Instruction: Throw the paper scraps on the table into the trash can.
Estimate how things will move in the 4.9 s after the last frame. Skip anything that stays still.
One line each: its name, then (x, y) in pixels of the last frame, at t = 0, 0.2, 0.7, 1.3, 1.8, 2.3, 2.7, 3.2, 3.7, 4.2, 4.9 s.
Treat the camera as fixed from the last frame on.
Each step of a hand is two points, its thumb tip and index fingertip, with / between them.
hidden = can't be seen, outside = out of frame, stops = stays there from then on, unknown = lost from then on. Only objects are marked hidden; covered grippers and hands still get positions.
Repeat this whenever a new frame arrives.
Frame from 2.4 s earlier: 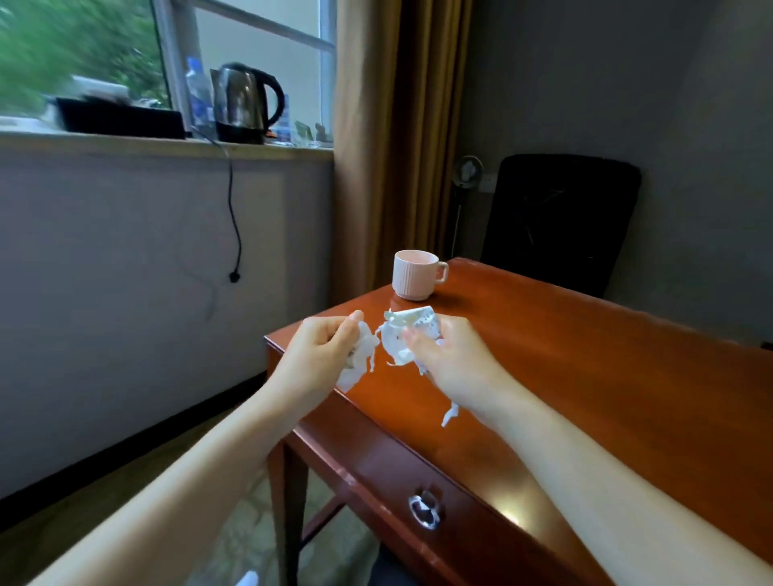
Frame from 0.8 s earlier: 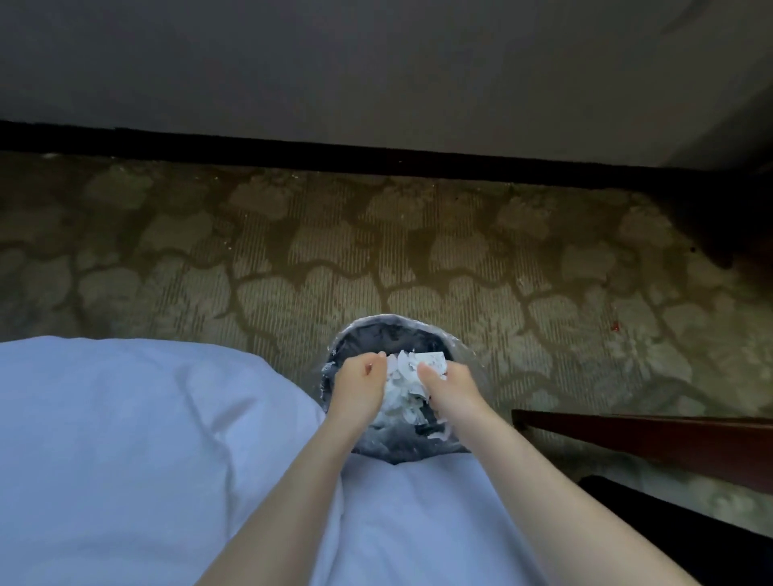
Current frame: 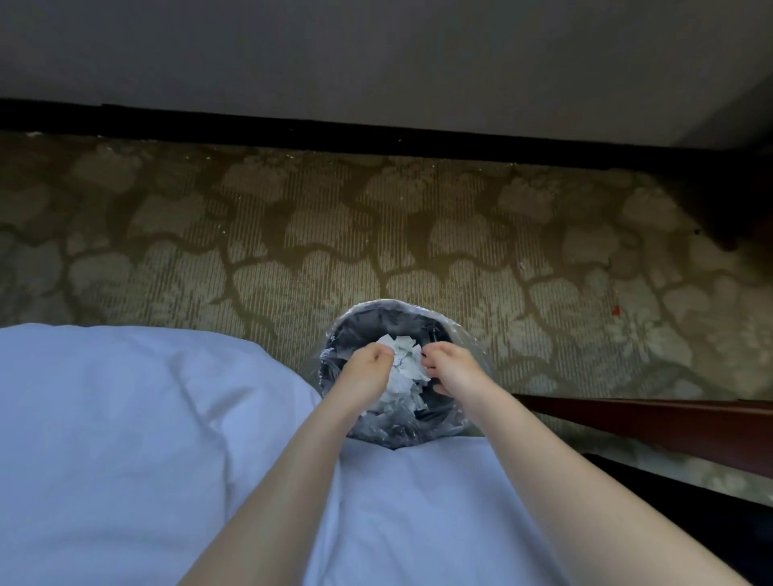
left hand: (388, 346)/(396, 355) (412, 354)/(417, 360) (434, 374)/(447, 364) (409, 372)/(410, 359) (528, 394)/(515, 377) unknown
right hand: (430, 350)/(421, 355) (446, 355)/(430, 359) (433, 383)/(426, 372) (461, 384)/(448, 376) (584, 421)/(559, 406) unknown

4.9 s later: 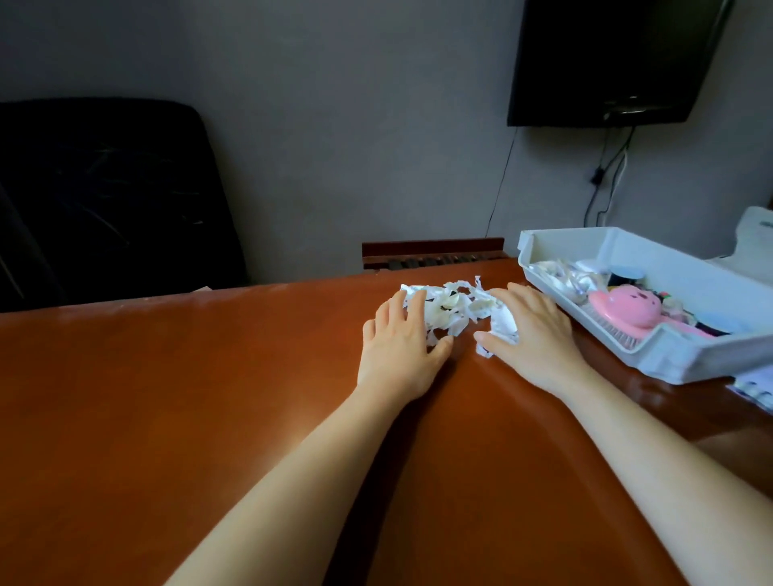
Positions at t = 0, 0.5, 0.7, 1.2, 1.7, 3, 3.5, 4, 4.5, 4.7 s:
white paper scrap bunch: (499, 329) (494, 326) (496, 328) (510, 336) (491, 330) (423, 379) outside hidden hidden hidden
crumpled white paper scrap bunch: (440, 314) (454, 315) (457, 324) (455, 367) (464, 363) (323, 390) outside hidden hidden hidden
left hand: (451, 329)/(423, 284) (453, 323)/(441, 312) (451, 323)/(437, 318) (435, 317)/(423, 349) (461, 340)/(452, 299) (294, 338)/(348, 360) outside unknown
right hand: (477, 331)/(489, 287) (473, 324)/(476, 307) (481, 320)/(484, 311) (505, 305)/(511, 328) (472, 332)/(485, 290) (417, 345)/(431, 377) (90, 554)/outside unknown

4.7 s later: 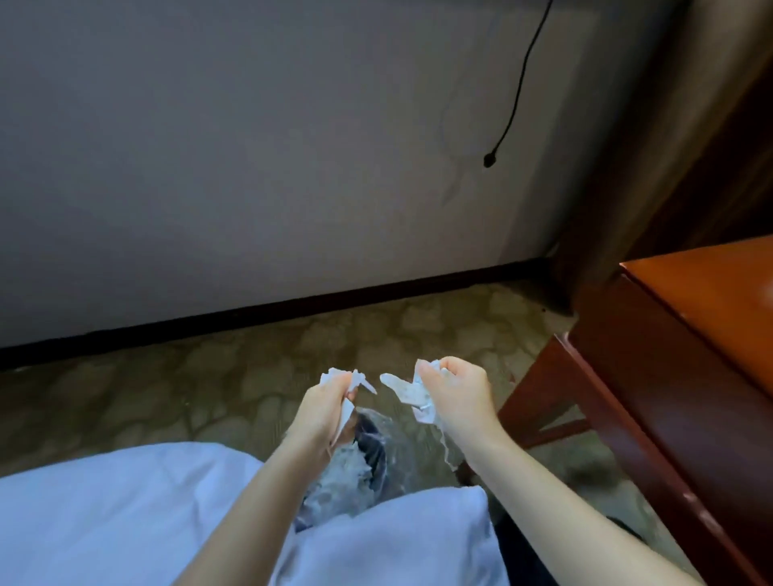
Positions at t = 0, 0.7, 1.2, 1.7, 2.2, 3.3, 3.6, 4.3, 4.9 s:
white paper scrap bunch: (418, 391) (357, 452) (344, 464) hidden hidden hidden hidden hidden hidden
crumpled white paper scrap bunch: (345, 393) (316, 451) (313, 458) hidden hidden hidden hidden hidden hidden
left hand: (359, 384)/(363, 405) (321, 443)/(322, 448) (314, 441)/(324, 443) (358, 429)/(363, 438) (448, 399)/(448, 398) unknown
right hand: (422, 368)/(431, 393) (355, 443)/(364, 452) (347, 443)/(342, 446) (374, 433)/(364, 436) (479, 408)/(466, 408) unknown

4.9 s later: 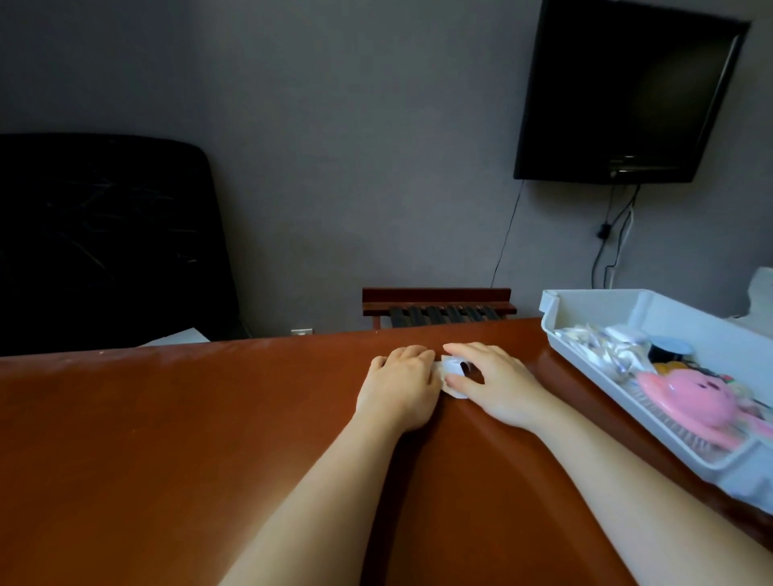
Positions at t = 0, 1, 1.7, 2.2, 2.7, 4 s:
twisted white paper strip: (438, 365) (445, 360) (352, 503) hidden hidden hidden
flat white paper scrap: (454, 377) (466, 370) (399, 523) hidden hidden hidden
left hand: (438, 363)/(436, 342) (447, 359)/(429, 392) (348, 468)/(309, 547) unknown
right hand: (445, 369)/(440, 339) (455, 350)/(454, 373) (388, 477)/(370, 510) unknown

